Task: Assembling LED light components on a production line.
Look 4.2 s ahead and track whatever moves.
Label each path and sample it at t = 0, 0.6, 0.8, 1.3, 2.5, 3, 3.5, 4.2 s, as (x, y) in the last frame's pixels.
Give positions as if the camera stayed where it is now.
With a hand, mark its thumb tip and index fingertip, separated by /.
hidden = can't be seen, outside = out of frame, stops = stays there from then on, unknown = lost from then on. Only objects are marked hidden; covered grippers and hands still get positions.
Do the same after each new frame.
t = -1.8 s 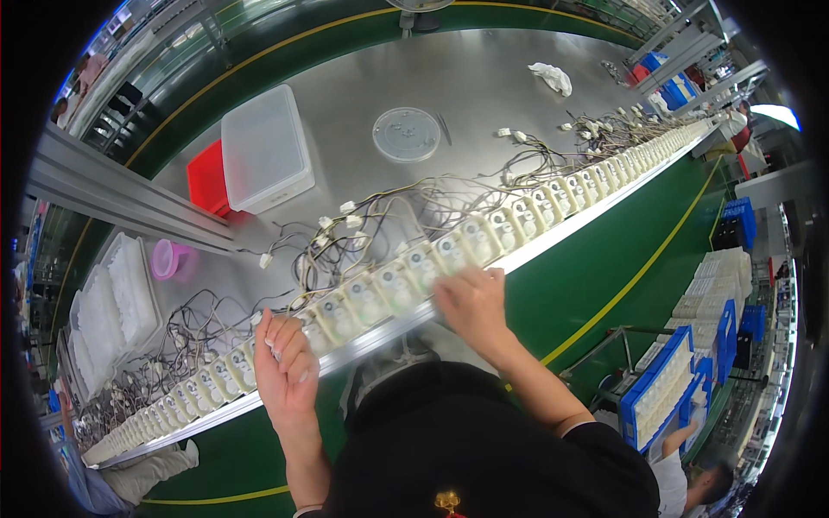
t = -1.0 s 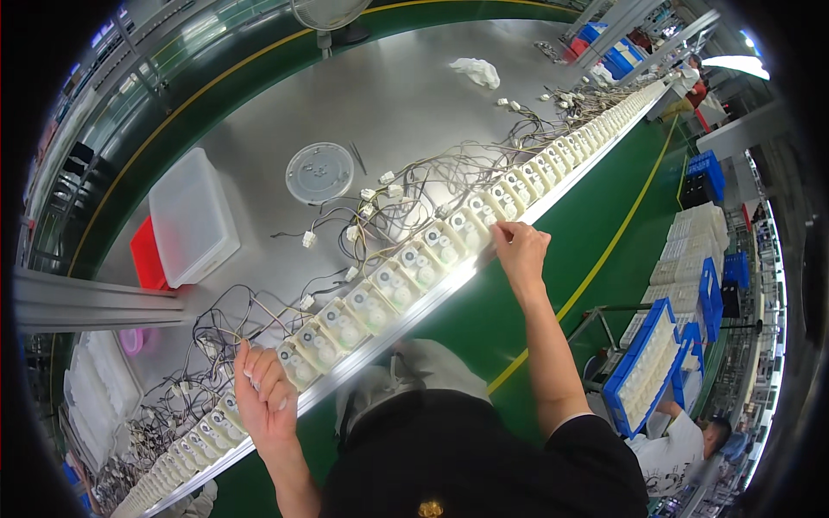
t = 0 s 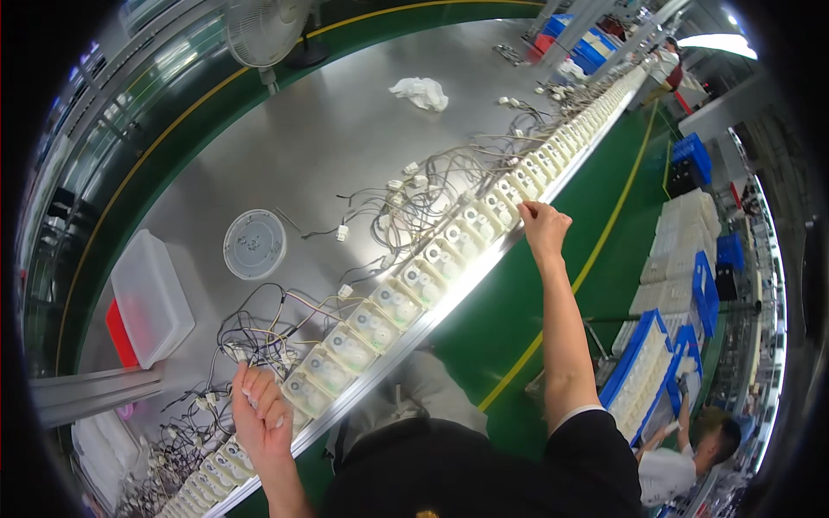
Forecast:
handful of small white plastic gears: (251, 400) (358, 337) (353, 326) (313, 323) (394, 325) (404, 341) (417, 340) (407, 384)
left hand: (240, 366)/(245, 391) (335, 310)/(351, 324) (331, 300)/(347, 314) (295, 294)/(309, 308) (373, 302)/(390, 317) (383, 315)/(399, 331) (390, 319)/(404, 334) (382, 352)/(401, 376)
right hand: (524, 208)/(526, 208) (522, 217)/(516, 225) (511, 214)/(517, 219) (516, 215)/(525, 211) (506, 216)/(510, 215) (504, 217)/(508, 210) (516, 215)/(518, 209) (516, 239)/(515, 234)

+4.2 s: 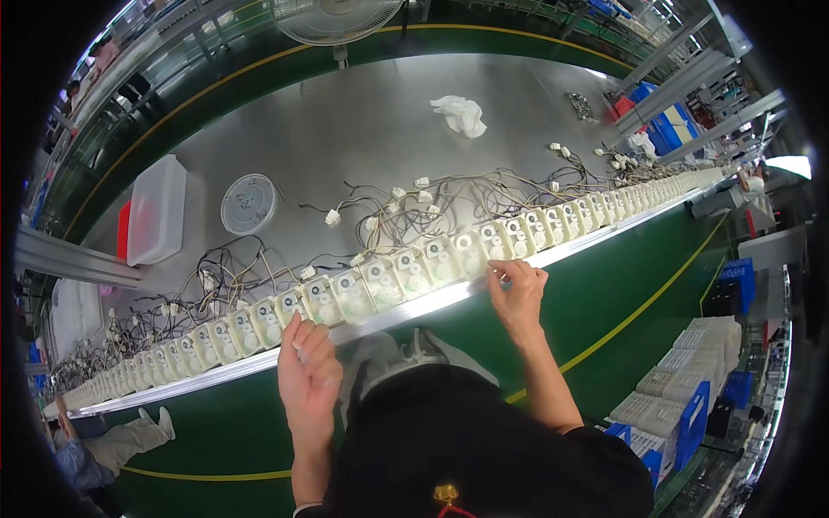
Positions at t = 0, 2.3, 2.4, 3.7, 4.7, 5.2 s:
handful of small white plastic gears: (302, 355) hidden hidden hidden hidden (226, 376)
right hand: (494, 272)/(495, 267) (469, 271)/(470, 270) (471, 271)/(472, 270) (421, 292)/(425, 289) (430, 304)/(436, 292) (375, 288)/(388, 277)

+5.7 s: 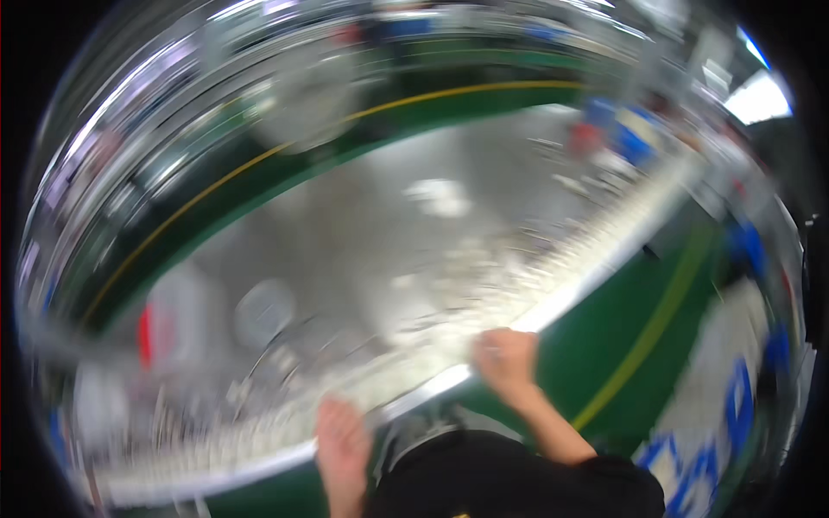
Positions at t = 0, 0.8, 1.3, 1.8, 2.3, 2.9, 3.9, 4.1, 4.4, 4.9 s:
handful of small white plastic gears: (353, 423) (351, 412) (346, 414) (339, 409) (345, 418) (345, 423) (353, 408) stops
left hand: (334, 406)/(339, 423) (348, 381)/(347, 402) (342, 387)/(341, 407) (337, 385)/(337, 405) (343, 388)/(343, 408) (339, 394)/(341, 412) (341, 386)/(350, 398) stops
right hand: (487, 345)/(490, 340) (510, 349)/(512, 343) (502, 344)/(506, 342) (496, 341)/(500, 343) (494, 347)/(497, 345) (484, 353)/(488, 352) (469, 341)/(476, 337) (471, 338)/(479, 338) (471, 339)/(483, 342) (472, 339)/(479, 335)

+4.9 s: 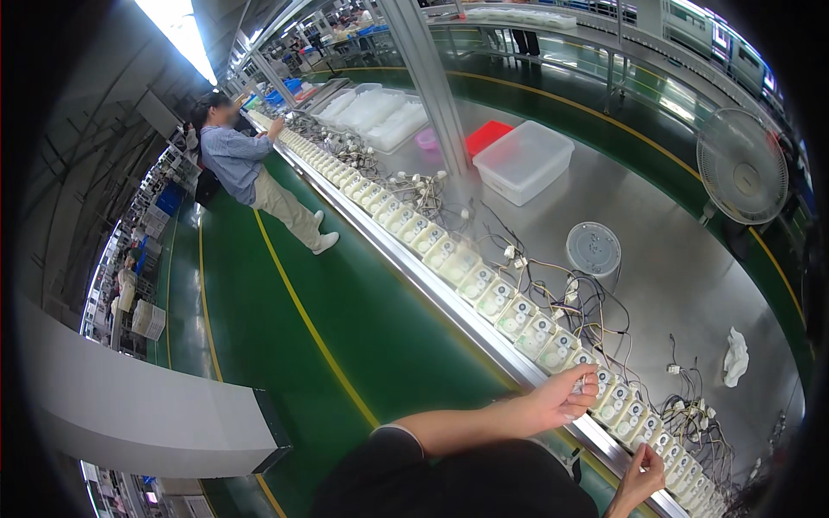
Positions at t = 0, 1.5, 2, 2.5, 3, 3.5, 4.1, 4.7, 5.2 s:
handful of small white plastic gears: (579, 385) (543, 372) (539, 369) (530, 362) (520, 353) (509, 343) (493, 326) (473, 311) (430, 294)
left hand: (595, 365)/(587, 380) (562, 354)/(549, 367) (558, 350)/(546, 362) (550, 345)/(538, 356) unknown
right hand: (647, 449)/(650, 452) (621, 438)/(623, 440) (611, 431)/(614, 433) (603, 421)/(605, 424) (607, 423)/(608, 426) (589, 405)/(593, 408) (587, 404)/(589, 410) (591, 404)/(592, 410) (573, 395)/(576, 398)

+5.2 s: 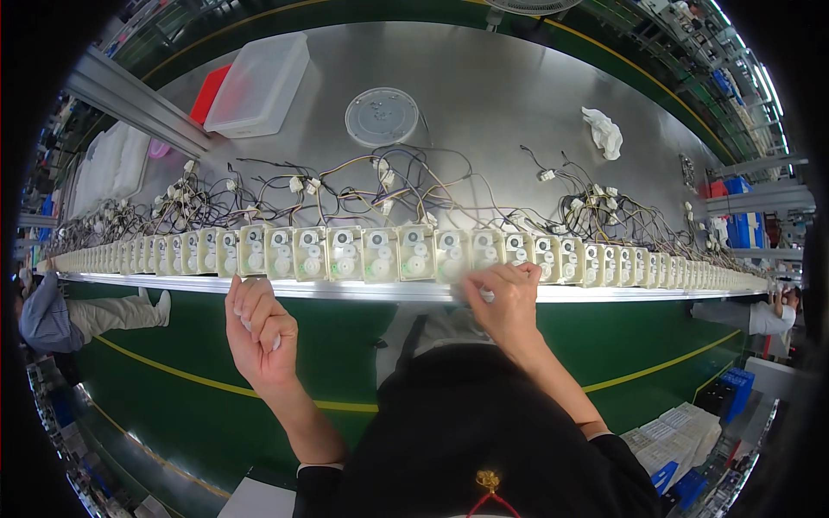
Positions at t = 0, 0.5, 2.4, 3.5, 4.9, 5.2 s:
handful of small white plastic gears: (246, 321) (239, 324) (218, 312) (213, 304) (214, 291) (213, 284)
left hand: (236, 279)/(237, 311) (229, 283)/(231, 314) (206, 272)/(210, 302) (205, 265)/(209, 294) (206, 250)/(209, 279) (206, 247)/(205, 277)
right hand: (471, 281)/(475, 282) (457, 273)/(470, 280) (464, 280)/(469, 281) (469, 284)/(470, 280) (500, 284)/(502, 281) (494, 286)/(498, 283)

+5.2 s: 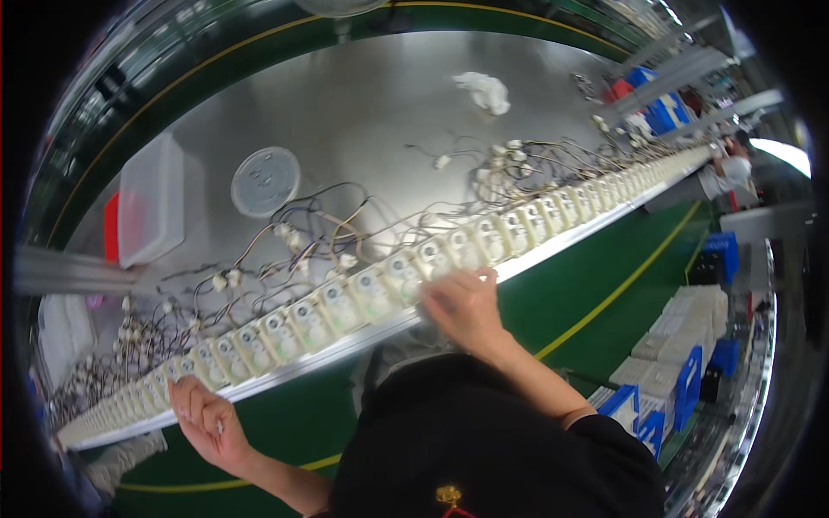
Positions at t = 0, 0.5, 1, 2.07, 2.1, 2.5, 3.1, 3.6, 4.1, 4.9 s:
handful of small white plastic gears: (190, 414) (197, 390) (223, 386) (249, 381) (251, 376) (271, 359) (266, 377) (368, 308) (450, 269) (497, 254)
left hand: (169, 385)/(181, 412) (174, 352)/(186, 384) (197, 345)/(210, 380) (221, 340)/(235, 371) (226, 336)/(240, 367) (246, 313)/(260, 349) (242, 333)/(257, 368) (356, 268)/(365, 299) (437, 230)/(450, 258) (497, 224)/(503, 239)
right hand: (431, 298)/(433, 293) (475, 294)/(479, 291) (509, 262)/(512, 257) (496, 272)/(498, 269) (490, 276)/(492, 272) (488, 279)/(489, 273) (479, 271)/(479, 265) (474, 281)/(480, 274) (492, 298)/(497, 284) (539, 290)/(541, 281)

